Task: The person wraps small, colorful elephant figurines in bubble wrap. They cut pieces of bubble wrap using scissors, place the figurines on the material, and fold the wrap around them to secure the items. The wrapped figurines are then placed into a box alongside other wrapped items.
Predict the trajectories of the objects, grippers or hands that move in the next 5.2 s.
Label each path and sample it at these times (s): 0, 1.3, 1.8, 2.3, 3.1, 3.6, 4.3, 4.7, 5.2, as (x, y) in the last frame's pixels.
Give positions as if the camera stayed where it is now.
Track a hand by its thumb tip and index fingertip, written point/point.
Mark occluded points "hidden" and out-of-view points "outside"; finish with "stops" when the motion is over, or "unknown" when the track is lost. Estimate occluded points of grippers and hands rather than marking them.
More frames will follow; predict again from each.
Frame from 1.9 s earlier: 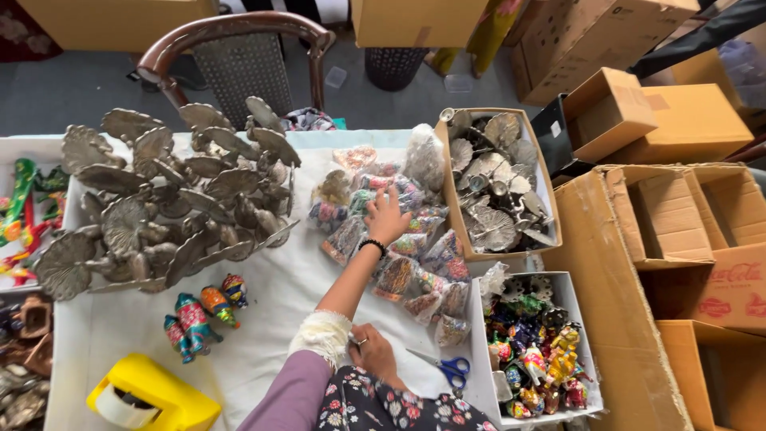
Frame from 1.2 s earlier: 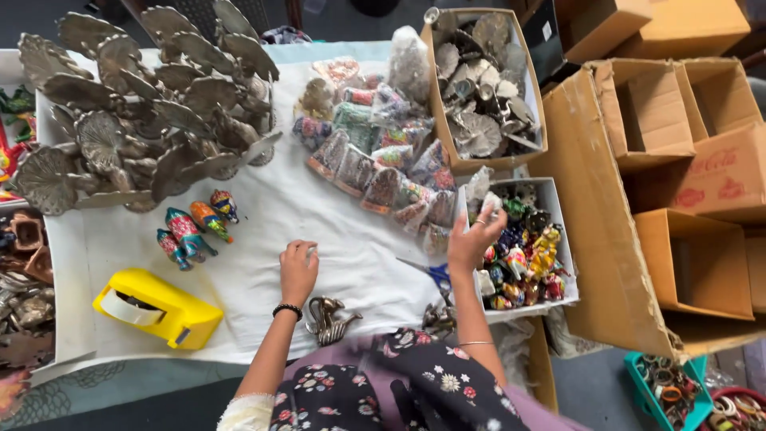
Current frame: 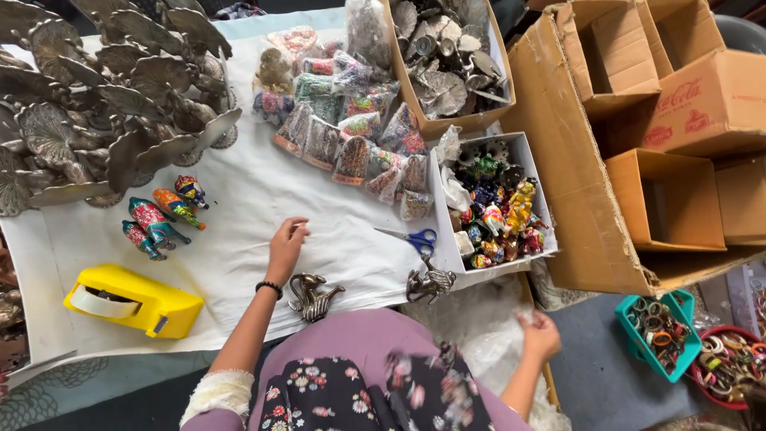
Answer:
bubble wrap sheet: hidden (283, 153) (232, 115) (246, 129) (262, 146) (278, 153) (180, 160) (205, 163) (275, 191)
small copper-brown figurine: hidden (323, 147) (289, 114) (297, 126) (303, 137) (330, 160) hidden hidden hidden
left hand: (306, 229)/(306, 220) (305, 176)/(322, 175) (265, 148)/(281, 148) (274, 161)/(293, 161) (287, 170)/(299, 165) (292, 178)/(304, 178) (208, 177)/(216, 171) (234, 184)/(234, 177) (173, 208)/(202, 193)

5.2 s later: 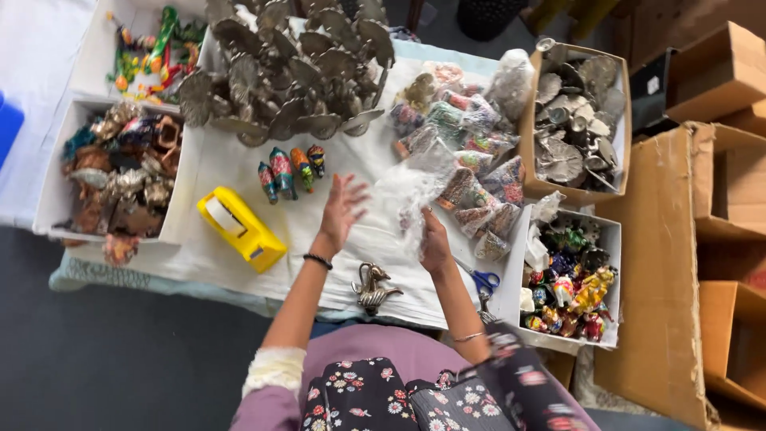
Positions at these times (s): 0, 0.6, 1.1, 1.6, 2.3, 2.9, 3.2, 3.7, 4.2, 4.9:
bubble wrap sheet: (409, 198) (421, 186) (413, 181) (378, 214) (406, 193) (372, 122) (375, 131) (364, 190) (388, 213) (347, 200)
left hand: (341, 182)/(356, 177) (405, 191)/(412, 196) (369, 195)/(372, 187) (368, 221)/(361, 217) (396, 190)/(404, 184) (364, 133)/(367, 124) (381, 174)/(375, 172) (397, 248)/(396, 244) (371, 241)/(362, 229) (368, 245)/(360, 211)
right hand: (426, 206)/(412, 202) (423, 208)/(433, 175) (452, 229)/(452, 229) (393, 233)/(400, 224) (407, 203)/(429, 180) (432, 137)/(429, 133) (459, 164)/(458, 153) (405, 221)/(431, 200) (420, 234)/(424, 221) (388, 231)/(369, 213)

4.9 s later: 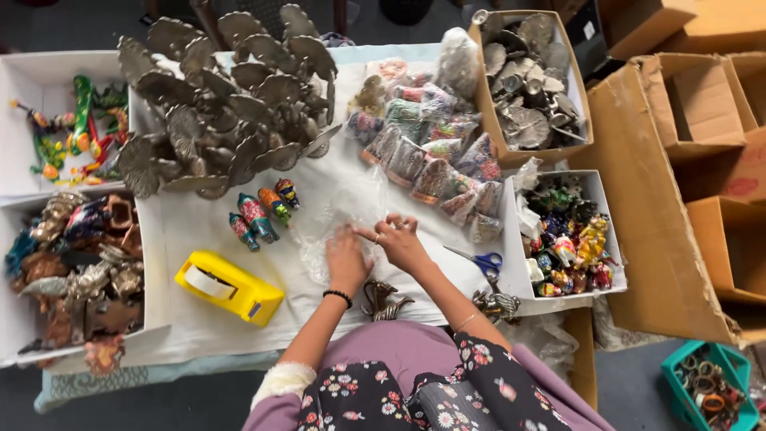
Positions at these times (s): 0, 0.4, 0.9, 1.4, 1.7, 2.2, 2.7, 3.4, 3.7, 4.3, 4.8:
bubble wrap sheet: (341, 221) (319, 227) (333, 218) (326, 216) (328, 225) (333, 230) (337, 231) (331, 231) (332, 230) (345, 216) (357, 189)
left hand: (373, 259)/(356, 228) (356, 239)/(328, 234) (360, 228)/(351, 220) (366, 259)/(362, 245) (369, 272)/(377, 260) (373, 292)/(380, 263) (377, 317)/(375, 263) (351, 254)/(359, 246) (365, 241)/(364, 236) (388, 204)/(393, 185) (404, 185)/(402, 175)
right hand: (390, 242)/(367, 228) (411, 258)/(411, 247) (376, 234)/(372, 227) (383, 289)/(382, 271) (390, 328)/(377, 302) (391, 330)/(375, 310) (397, 327)/(376, 317) (393, 319)/(373, 308) (381, 274)/(369, 269) (384, 254)/(375, 247) (440, 167)/(442, 147)

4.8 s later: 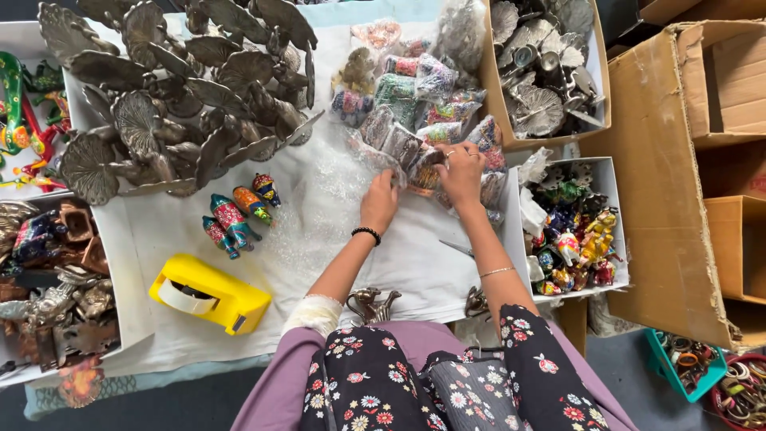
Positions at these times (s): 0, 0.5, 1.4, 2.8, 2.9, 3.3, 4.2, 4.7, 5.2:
bubble wrap sheet: (341, 192) (344, 193) (344, 196) (340, 224) (337, 225) (336, 228) (333, 222) stops
blue-handled scissors: (461, 249) (461, 249) (461, 249) (463, 256) (455, 255) (431, 248) (428, 236) (414, 230) (373, 220)
left hand: (395, 185)/(392, 173) (393, 184)/(380, 166) (372, 141)/(388, 155) (391, 237)/(391, 235) (384, 234)/(389, 237) (384, 232)/(388, 235) (389, 235)/(390, 238) stops
right hand: (436, 168)/(439, 144) (412, 132)/(415, 120) (417, 152)/(418, 142) (482, 262)/(475, 247) (468, 262)/(457, 245) (440, 259)/(432, 250) (427, 244)/(419, 242) (414, 238)/(409, 234) (377, 230)/(385, 229)

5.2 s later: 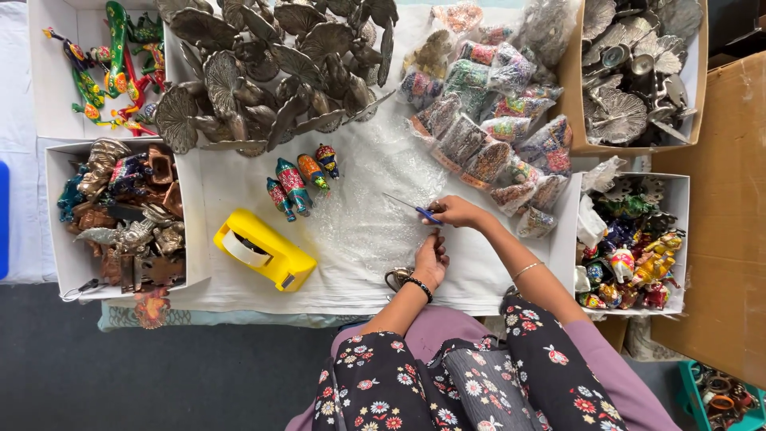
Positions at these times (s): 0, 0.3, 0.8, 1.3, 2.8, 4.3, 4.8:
bubble wrap sheet: (383, 204) (382, 202) (383, 210) (376, 212) (373, 223) (343, 253) (411, 230)
blue-handled scissors: (420, 211) (437, 213) (393, 201) (399, 199) (373, 193) (528, 262) (533, 255)
bubble wrap offcut: hidden hidden hidden hidden hidden (404, 176) (431, 236)
left hand: (436, 231)/(438, 232) (438, 230)/(440, 233) (439, 230)/(441, 233) (440, 229)/(441, 235) (441, 233)/(442, 234) (382, 272)/(387, 247) (411, 222)/(413, 218)
right hand: (424, 223)/(431, 223) (436, 217)/(432, 218) (394, 214)/(395, 206) (401, 205)/(398, 211) (373, 207)/(380, 206) (539, 262)/(535, 262) (439, 244)/(446, 223)

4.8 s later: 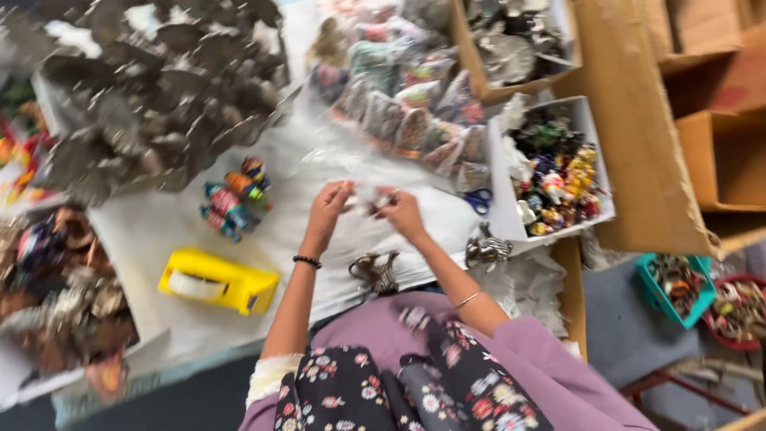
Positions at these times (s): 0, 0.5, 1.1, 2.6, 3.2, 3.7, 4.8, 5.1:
bubble wrap sheet: (353, 198) (362, 155) (350, 174) (329, 195) (322, 210) (322, 187) (346, 188) (346, 179)
orange and green elephant figurine: (245, 188) (245, 188) (245, 188) (245, 188) (232, 167) (345, 161) (354, 187) (356, 176)
bubble wrap offcut: (373, 199) (530, 126) (518, 124) stops
left hand: (348, 187)/(351, 184) (355, 185)/(356, 180) (375, 192)/(370, 188) (361, 203)/(335, 176) (379, 207)/(343, 174) (356, 192)/(322, 173) (352, 217)/(337, 169) (341, 197)/(333, 167)
right hand: (385, 206)/(385, 184) (525, 149)/(527, 147) (428, 168)/(433, 150) (418, 198)/(407, 207) (236, 187)/(251, 179) (363, 180)/(359, 186) (385, 201)/(366, 182) (398, 228)/(388, 209)

